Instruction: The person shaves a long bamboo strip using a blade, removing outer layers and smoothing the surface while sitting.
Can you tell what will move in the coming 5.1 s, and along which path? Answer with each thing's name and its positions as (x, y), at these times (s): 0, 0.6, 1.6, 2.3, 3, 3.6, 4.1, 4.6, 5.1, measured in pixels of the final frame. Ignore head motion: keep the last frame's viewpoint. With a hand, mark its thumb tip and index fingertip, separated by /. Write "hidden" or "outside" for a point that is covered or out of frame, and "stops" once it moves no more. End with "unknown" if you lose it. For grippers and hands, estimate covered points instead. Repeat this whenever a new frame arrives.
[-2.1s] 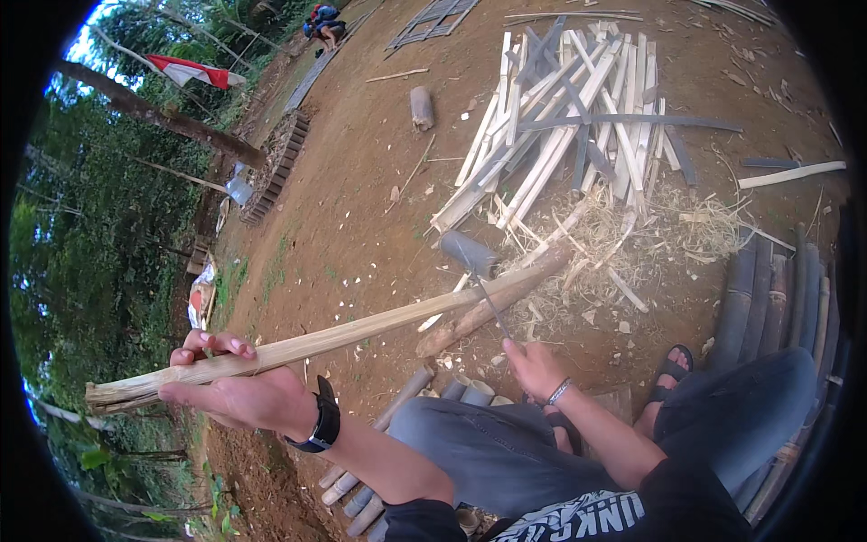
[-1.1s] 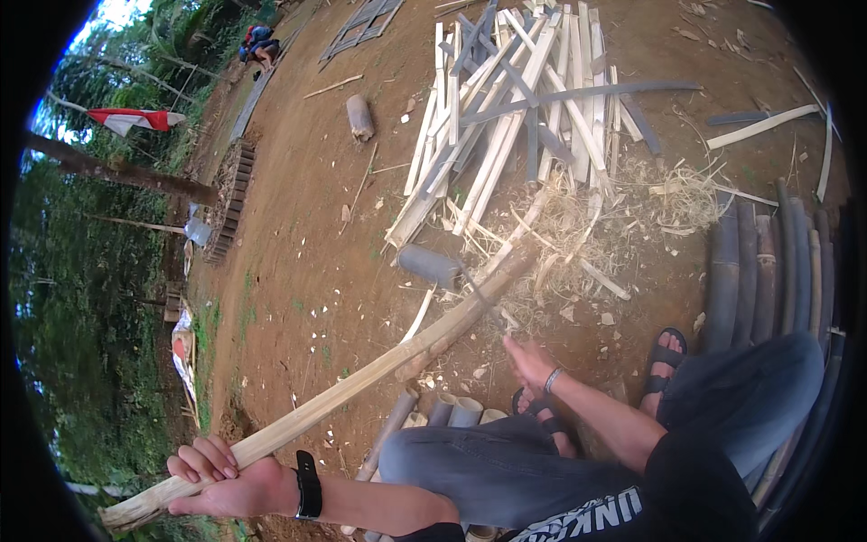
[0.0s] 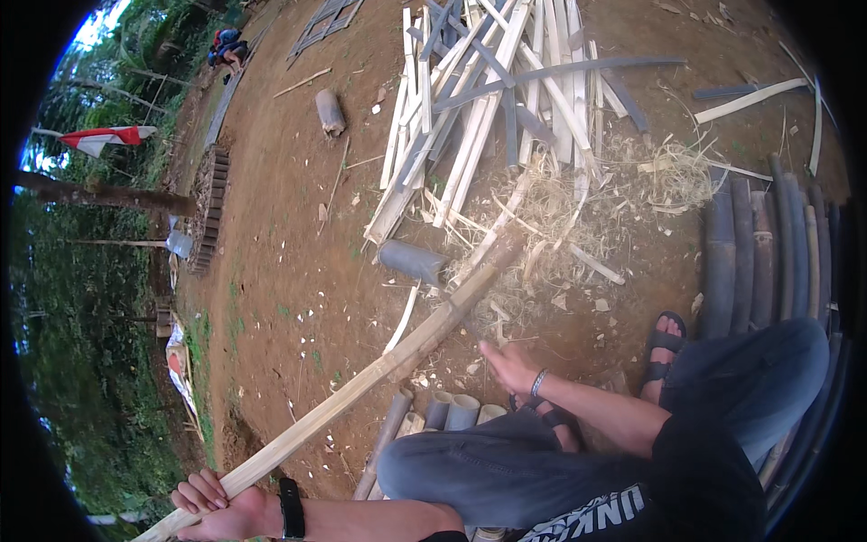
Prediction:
long metal knife: (458, 318) (479, 295) (485, 294) (439, 315) (451, 326) (481, 295) (499, 280) (455, 320) (482, 298)
right hand: (483, 350)/(506, 383) (493, 334)/(509, 368) (499, 337)/(513, 369) (469, 362)/(499, 389) (482, 362)/(501, 390) (497, 339)/(511, 369) (514, 320)/(527, 355) (485, 347)/(502, 371) (498, 334)/(514, 358)

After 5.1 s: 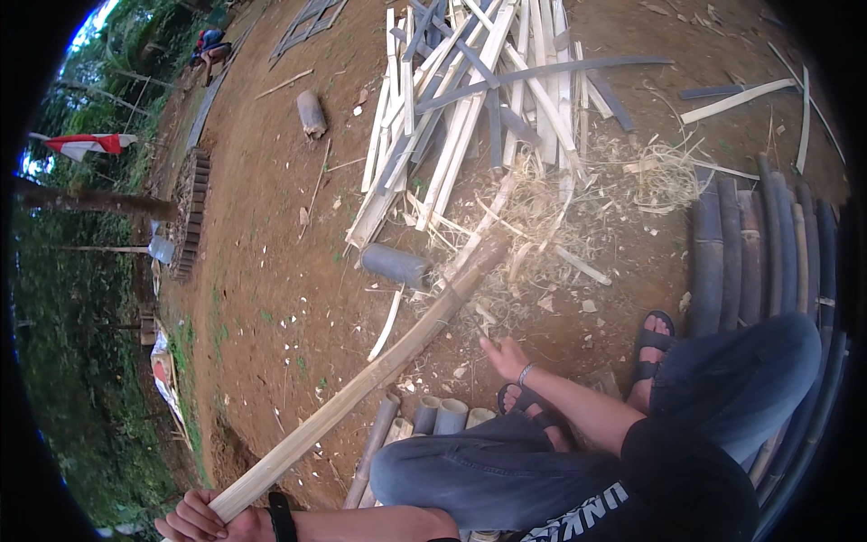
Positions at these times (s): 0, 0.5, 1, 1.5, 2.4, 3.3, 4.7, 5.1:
long pale bamboo strip: (337, 406) (343, 413) (329, 423) (328, 431) (328, 418) (311, 425) (329, 405) (330, 399)
long metal knife: (465, 304) (473, 287) (448, 311) (439, 322) (471, 282) (444, 311) (433, 321) (460, 305)
left hand: outside outside outside outside outside/(195, 535) outside/(187, 522) outside/(185, 520) outside/(182, 516)
right hand: (482, 339)/(500, 362) (492, 327)/(507, 356) (470, 347)/(494, 369) (470, 354)/(491, 376) (494, 316)/(506, 343) (464, 350)/(490, 377) (470, 354)/(502, 377) (477, 344)/(505, 369)

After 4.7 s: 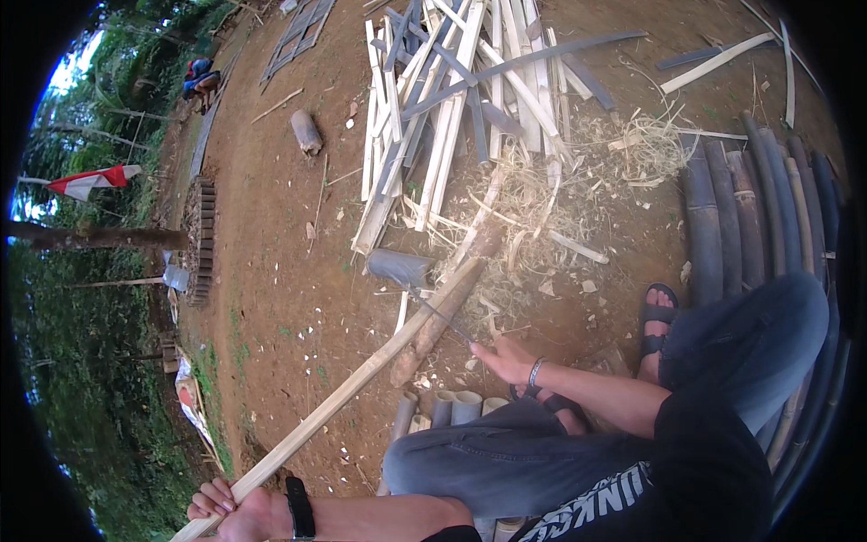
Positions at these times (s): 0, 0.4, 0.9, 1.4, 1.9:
long metal knife: (436, 313) (462, 296) (454, 289) (412, 320) (461, 293)
right hand: (474, 342)/(509, 362) (481, 332)/(512, 355) (476, 329)/(508, 353) (466, 348)/(499, 367) (490, 315)/(519, 335)

